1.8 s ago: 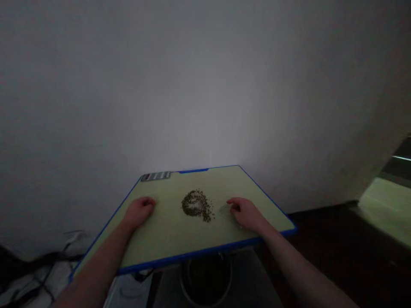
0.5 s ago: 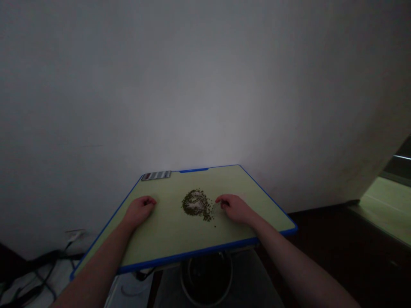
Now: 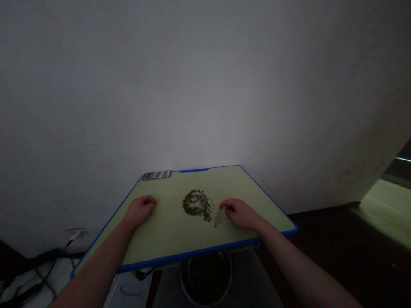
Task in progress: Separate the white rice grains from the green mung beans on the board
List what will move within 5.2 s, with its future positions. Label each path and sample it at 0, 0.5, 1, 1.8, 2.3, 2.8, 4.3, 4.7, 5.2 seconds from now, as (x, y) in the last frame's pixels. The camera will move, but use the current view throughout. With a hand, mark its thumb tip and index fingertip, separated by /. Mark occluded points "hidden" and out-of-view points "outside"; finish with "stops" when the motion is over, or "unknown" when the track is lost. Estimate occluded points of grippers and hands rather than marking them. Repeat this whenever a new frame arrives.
clear plastic scraper: (222, 217) (222, 220) (217, 234) (222, 219) (219, 220) (224, 213) (217, 218) (215, 216) (212, 216)
right hand: (229, 210)/(219, 209) (229, 213)/(220, 211) (226, 227)/(215, 223) (230, 218)/(223, 211) (226, 219)/(220, 212) (231, 212)/(226, 206) (223, 214)/(216, 209) (222, 212)/(214, 208) (218, 212)/(209, 209)

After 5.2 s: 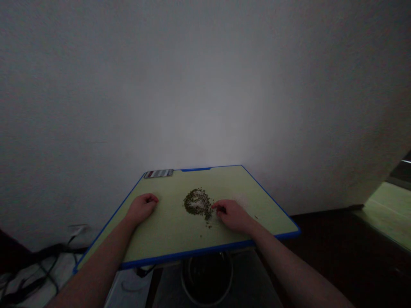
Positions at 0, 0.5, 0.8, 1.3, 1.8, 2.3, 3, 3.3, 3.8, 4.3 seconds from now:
clear plastic scraper: (214, 216) (203, 232) (204, 237) (195, 234) (196, 245) (222, 213) (214, 216) (225, 210) (220, 207) (222, 216)
right hand: (220, 212)/(211, 208) (210, 225)/(199, 223) (213, 231)/(201, 229) (204, 228)/(193, 226) (203, 240)/(190, 241) (230, 213)/(226, 207) (220, 211)/(215, 206) (231, 207)/(226, 200) (226, 204)/(222, 198) (226, 212)/(222, 204)

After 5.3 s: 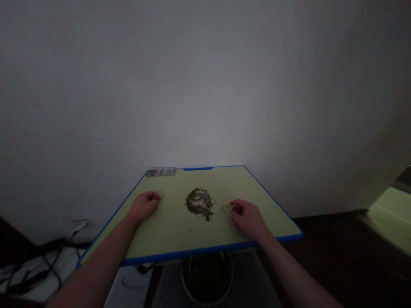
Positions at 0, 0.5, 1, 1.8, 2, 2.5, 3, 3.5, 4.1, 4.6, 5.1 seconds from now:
clear plastic scraper: (228, 212) (224, 214) (227, 212) (222, 217) (225, 213) (228, 212) (226, 210) (229, 206) (227, 206) (220, 212) (219, 213)
right hand: (234, 211)/(229, 204) (230, 212)/(226, 206) (233, 212)/(228, 205) (229, 215)/(224, 208) (232, 213)/(227, 207) (235, 212)/(231, 205) (234, 210)/(229, 203) (235, 204)/(231, 198) (234, 203)/(229, 197) (228, 208)/(221, 204) (227, 210)/(219, 205)

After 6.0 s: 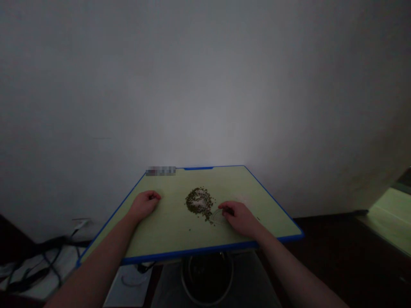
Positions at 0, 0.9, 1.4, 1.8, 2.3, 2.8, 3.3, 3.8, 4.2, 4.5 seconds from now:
clear plastic scraper: (218, 216) (220, 217) (222, 215) (219, 214) (227, 213) (235, 204) (240, 207) (227, 215) (229, 208) (234, 204)
right hand: (226, 213)/(218, 208) (228, 213)/(221, 208) (229, 212)/(223, 207) (227, 213)/(220, 206) (233, 209)/(229, 202) (241, 200)/(237, 193) (246, 204)/(240, 198) (234, 212)/(229, 207) (235, 205)/(230, 199) (240, 201)/(235, 196)

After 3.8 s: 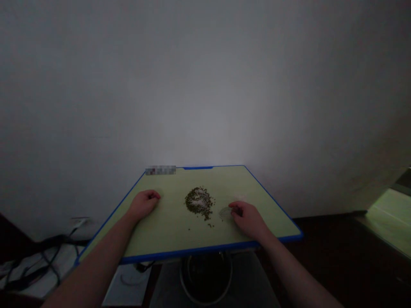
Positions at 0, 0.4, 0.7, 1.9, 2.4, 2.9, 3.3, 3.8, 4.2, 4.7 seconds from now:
clear plastic scraper: (227, 215) (229, 208) (234, 204) (219, 214) stops
right hand: (234, 212)/(229, 207) (235, 205)/(230, 199) (240, 201)/(235, 196) (226, 211)/(219, 207) (222, 211)/(216, 206) (225, 214)/(218, 209) (225, 212)/(219, 207) (222, 214)/(216, 209) (224, 214)/(218, 208) (224, 212)/(218, 207)

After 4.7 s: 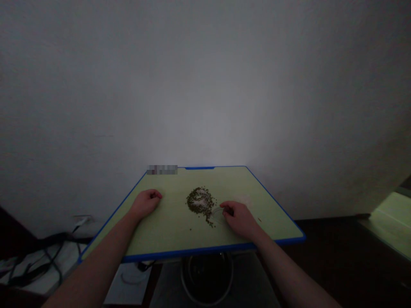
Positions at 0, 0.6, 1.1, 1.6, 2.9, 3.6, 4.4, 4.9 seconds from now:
clear plastic scraper: (219, 215) (218, 217) (218, 217) (218, 216) (221, 217) (223, 215) (242, 201) (243, 200)
right hand: (226, 212)/(220, 207) (224, 214)/(219, 209) (226, 215)/(220, 211) (225, 213)/(219, 209) (228, 213)/(222, 207) (229, 210)/(224, 204) (248, 199)/(244, 194) (249, 197)/(245, 191)

